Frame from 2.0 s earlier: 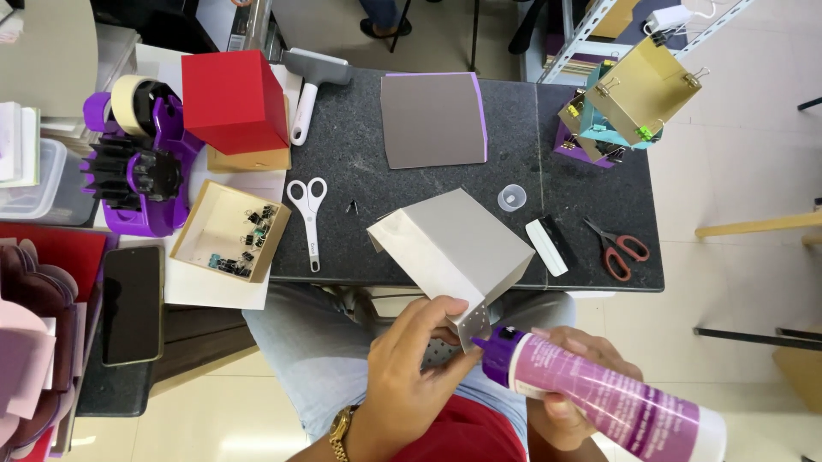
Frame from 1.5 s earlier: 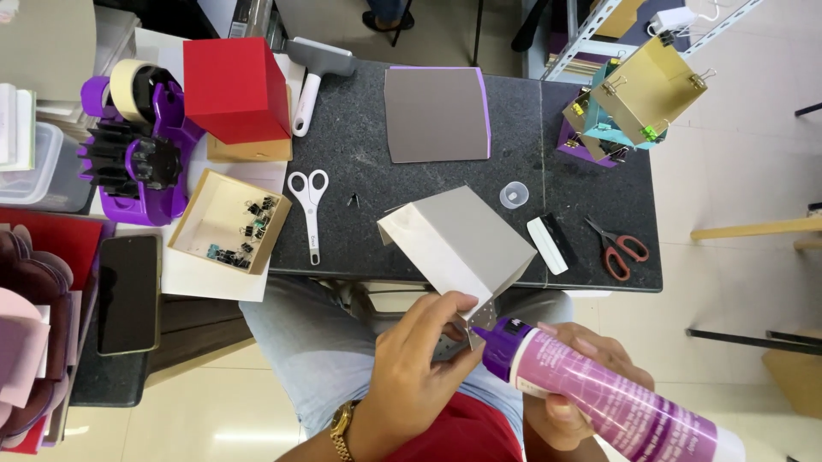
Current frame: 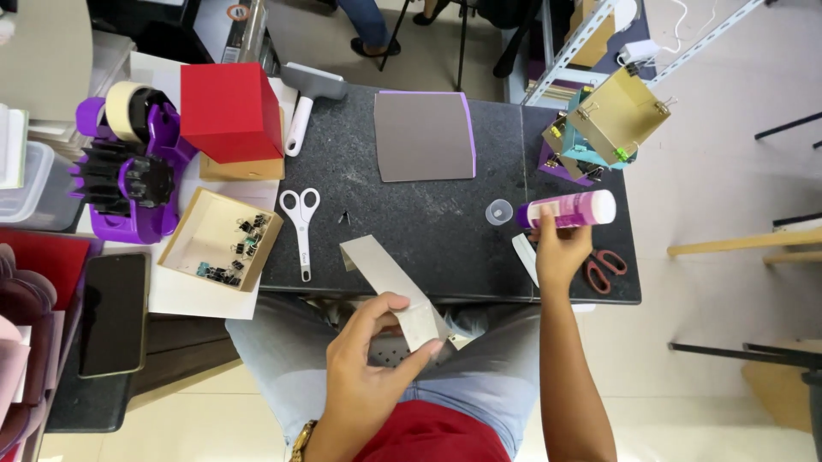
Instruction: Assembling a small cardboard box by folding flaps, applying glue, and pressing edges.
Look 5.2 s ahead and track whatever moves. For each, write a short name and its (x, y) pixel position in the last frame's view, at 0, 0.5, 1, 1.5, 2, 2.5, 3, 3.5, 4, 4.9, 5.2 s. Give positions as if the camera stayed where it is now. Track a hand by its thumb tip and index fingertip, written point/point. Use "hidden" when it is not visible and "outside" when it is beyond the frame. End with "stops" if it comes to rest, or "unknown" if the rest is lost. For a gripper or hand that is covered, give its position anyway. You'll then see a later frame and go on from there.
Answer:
grey cardboard box: (405, 298) (402, 310) (409, 309) (421, 303) (411, 305) (451, 329) (446, 349) (445, 344) (463, 338) (472, 348) (475, 351)
purple and pink glue bottle: (566, 210) (535, 195) (532, 189) (520, 189) stops
left hand: (436, 343)/(405, 305) (429, 340)/(402, 300) (429, 332)/(403, 292) (437, 330)/(412, 292) (436, 337)/(408, 301) (450, 353)/(434, 307) (413, 357)/(414, 312) (443, 364)/(451, 314) (473, 370)/(457, 317) (494, 387)/(468, 330) (490, 387)/(468, 335)
right hand: (547, 208)/(558, 206) (515, 198)/(539, 191) (514, 192)/(540, 182) (499, 197)/(523, 185) (499, 318)/(538, 257) (480, 345)/(472, 324) (492, 331)/(469, 322) (490, 357)/(469, 338) (474, 354)/(476, 342) (484, 370)/(487, 356) (500, 358)/(498, 358)

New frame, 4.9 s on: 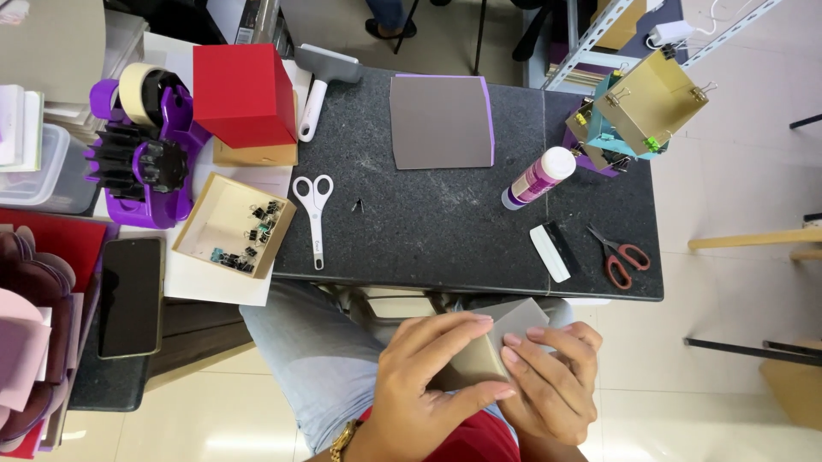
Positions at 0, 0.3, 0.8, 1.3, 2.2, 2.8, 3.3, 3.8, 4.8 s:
grey cardboard box: (491, 344) (493, 348) (497, 351) (505, 340) (475, 322) (203, 314) (104, 353) (206, 285) (409, 390)
left hand: (514, 386)/(488, 326) (510, 386)/(487, 332) (515, 390)/(487, 340) (505, 374)/(498, 359) (457, 368)/(461, 366) (186, 354)/(175, 350) (79, 399)/(73, 403) (196, 329)/(188, 325) (390, 367)/(402, 352)
right hand: (502, 366)/(505, 352) (518, 355)/(517, 355) (511, 380)/(510, 361) (506, 372)/(498, 353) (461, 358)/(454, 326) (306, 246)/(297, 239) (213, 251)/(215, 250) (311, 241)/(298, 234) (421, 364)/(434, 330)

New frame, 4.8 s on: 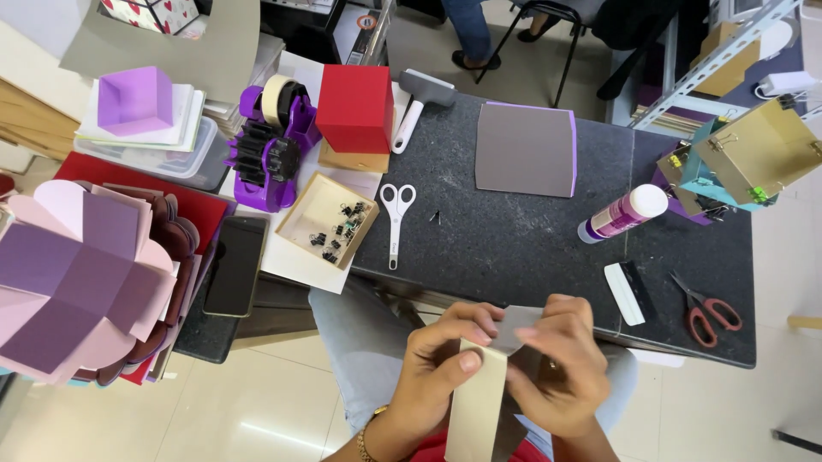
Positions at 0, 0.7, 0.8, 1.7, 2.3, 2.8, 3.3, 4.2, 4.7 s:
grey cardboard box: (491, 382) (492, 377) (490, 373) (495, 372) (498, 382) (502, 378) (503, 372) (511, 356) (506, 333)
teal binder clip: hidden hidden hidden (545, 345) (525, 356) (529, 350) (530, 354) (536, 318) (538, 301)
left hand: (478, 355)/(488, 345) (475, 329)/(479, 320) (480, 336)/(485, 326) (488, 350)/(491, 341) (496, 359)/(502, 349) (499, 363)/(499, 317) (484, 358)/(513, 295) (508, 404)/(525, 304) (481, 361)/(484, 350)
right hand: (501, 363)/(519, 332) (623, 328)/(617, 328) (624, 318)/(605, 322) (534, 362)/(553, 340) (524, 369)/(534, 351) (525, 361)/(540, 339) (525, 366)/(544, 345) (534, 367)/(532, 327) (592, 224)/(636, 203)

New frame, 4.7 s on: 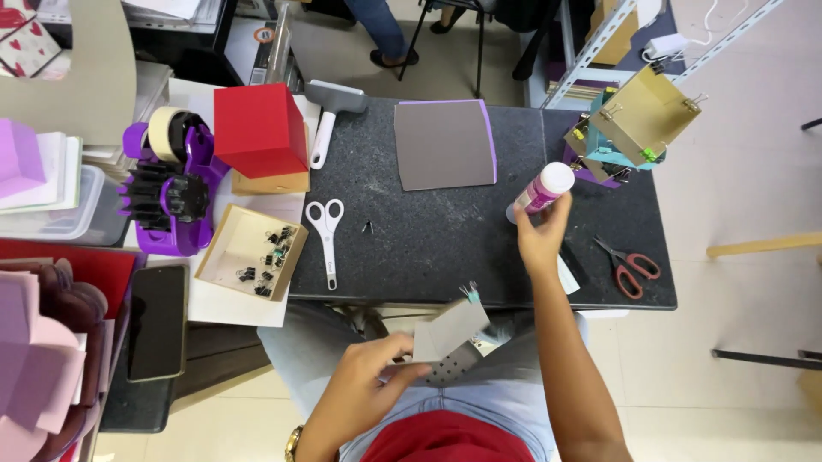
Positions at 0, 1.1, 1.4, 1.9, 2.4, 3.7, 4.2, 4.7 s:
grey cardboard box: (447, 334) (457, 308) (463, 306) (460, 310) (461, 309) (460, 318) stops
purple and pink glue bottle: (541, 193) (635, 310) (589, 367) (583, 376) (589, 374) (590, 373) (594, 370) (654, 335)
teal binder clip: (473, 295) (490, 260) (492, 257) (490, 261) (491, 260) (495, 270) (493, 269) (484, 269)
left hand: (427, 368)/(428, 356) (437, 348)/(434, 334) (443, 355)/(449, 352) (446, 357)/(442, 359) (440, 355)/(441, 363) (438, 363)/(454, 364) (437, 362)/(452, 365) (434, 357)/(437, 358)
right hand: (517, 206)/(552, 179) (589, 329)/(634, 287) (545, 377)/(593, 338) (544, 383)/(595, 344) (552, 378)/(608, 341) (545, 377)/(600, 346) (552, 371)/(615, 346) (626, 341)/(659, 306)

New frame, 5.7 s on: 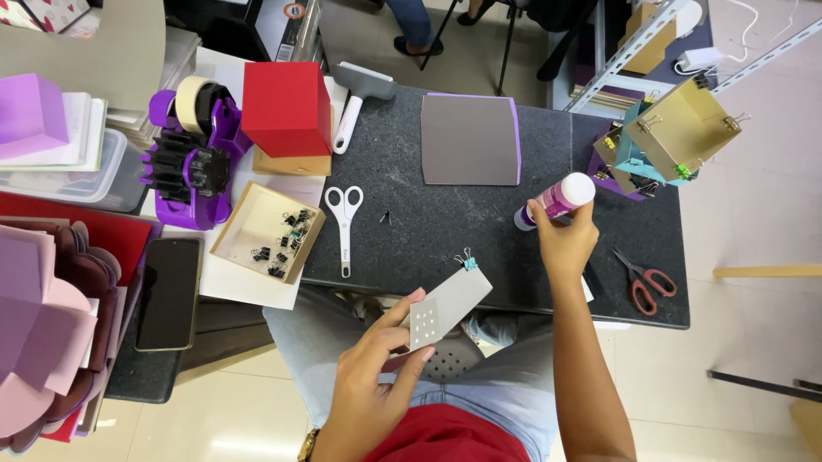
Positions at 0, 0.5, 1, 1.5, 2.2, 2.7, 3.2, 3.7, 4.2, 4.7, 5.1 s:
grey cardboard box: (447, 308) (459, 323) (466, 331) (457, 330) (448, 347) (451, 352) (434, 320) (434, 326) (449, 331) (457, 333) (458, 333)
teal binder clip: (469, 263) (488, 269) hidden hidden hidden hidden hidden hidden hidden hidden hidden
left hand: (425, 351)/(423, 341) (442, 358)/(438, 352) (449, 360)/(428, 348) (449, 364)/(460, 324) (456, 370)/(440, 294) (453, 373)/(443, 303) (451, 397)/(408, 293) (446, 397)/(435, 329) (451, 401)/(448, 330) (463, 394)/(471, 385) (461, 388)/(470, 387)
right hand: (531, 204)/(569, 192) (455, 348)/(456, 289) (469, 361)/(471, 305) (462, 373)/(462, 321) (452, 380)/(447, 332) (470, 370)/(456, 338) (475, 367)/(472, 363) (466, 385)/(458, 387) (474, 393)/(466, 399) stops

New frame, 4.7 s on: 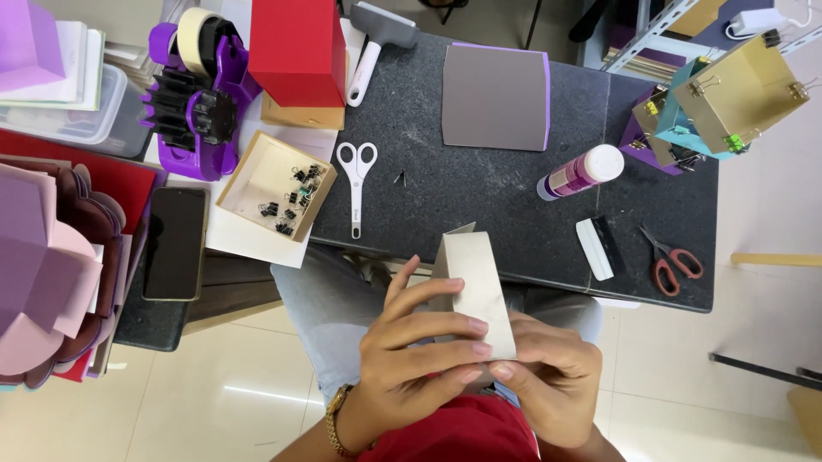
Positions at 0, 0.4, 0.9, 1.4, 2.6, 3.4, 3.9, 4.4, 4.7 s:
grey cardboard box: (473, 298) (474, 298) (476, 298) (473, 297) (446, 312) (426, 306) (413, 307) (322, 321) (80, 371)
left hand: (476, 363)/(485, 354) (474, 356)/(484, 356) (475, 359)/(483, 352) (467, 361)/(469, 359) (463, 392)/(452, 314) (443, 382)/(432, 305) (434, 378)/(426, 308) (344, 405)/(332, 325) (57, 451)/(66, 389)
right hand: (490, 364)/(483, 362) (494, 362)/(479, 367) (493, 358)/(480, 360) (494, 369)/(479, 367) (476, 397)/(466, 389) (459, 376)/(444, 376) (445, 382)/(432, 385) (412, 374)/(388, 349) (297, 198)/(281, 187)

